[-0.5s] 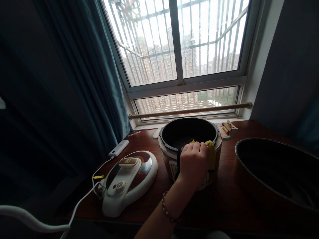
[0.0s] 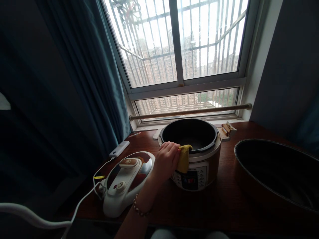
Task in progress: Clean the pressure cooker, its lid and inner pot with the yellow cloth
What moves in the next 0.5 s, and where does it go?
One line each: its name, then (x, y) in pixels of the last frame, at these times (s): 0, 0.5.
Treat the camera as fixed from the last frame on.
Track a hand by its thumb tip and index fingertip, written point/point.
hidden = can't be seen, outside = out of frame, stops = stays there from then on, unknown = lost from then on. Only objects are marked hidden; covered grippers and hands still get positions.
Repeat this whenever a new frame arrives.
yellow cloth with dark backing: (183, 157) (171, 161)
left hand: (178, 151)/(182, 151) (164, 182)/(164, 164)

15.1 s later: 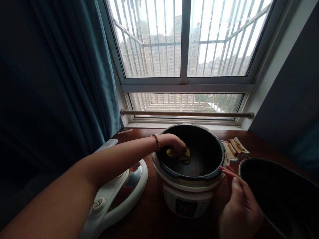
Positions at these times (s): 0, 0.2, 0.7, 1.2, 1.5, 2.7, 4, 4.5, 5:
yellow cloth with dark backing: (178, 153) (181, 169) (176, 166) (190, 171) (206, 161) (208, 170) (175, 179) (163, 132) (172, 166)
left hand: (177, 155)/(183, 159) (174, 163)/(179, 173) (175, 174)/(184, 167) (175, 180)/(184, 174) (175, 181)/(183, 173) (176, 178)/(183, 172) (179, 195)/(168, 174) (159, 135)/(160, 131) (180, 181)/(179, 166)
right hand: (234, 179)/(226, 173) (235, 180)/(226, 172) (224, 169)/(216, 162) (170, 166)/(173, 164) (207, 158)/(201, 157) (207, 179)/(200, 164) (241, 219)/(235, 202) (216, 195)/(222, 174) (222, 177)/(230, 161)

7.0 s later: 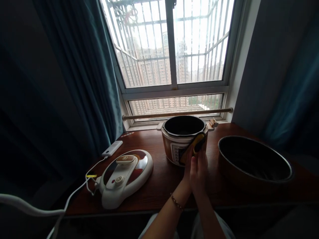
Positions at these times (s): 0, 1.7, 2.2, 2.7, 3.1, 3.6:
yellow cloth with dark backing: (193, 147) hidden (195, 156) (202, 135) (205, 159) (208, 169)
left hand: (198, 162)/(202, 154) (173, 149)/(166, 145) unknown

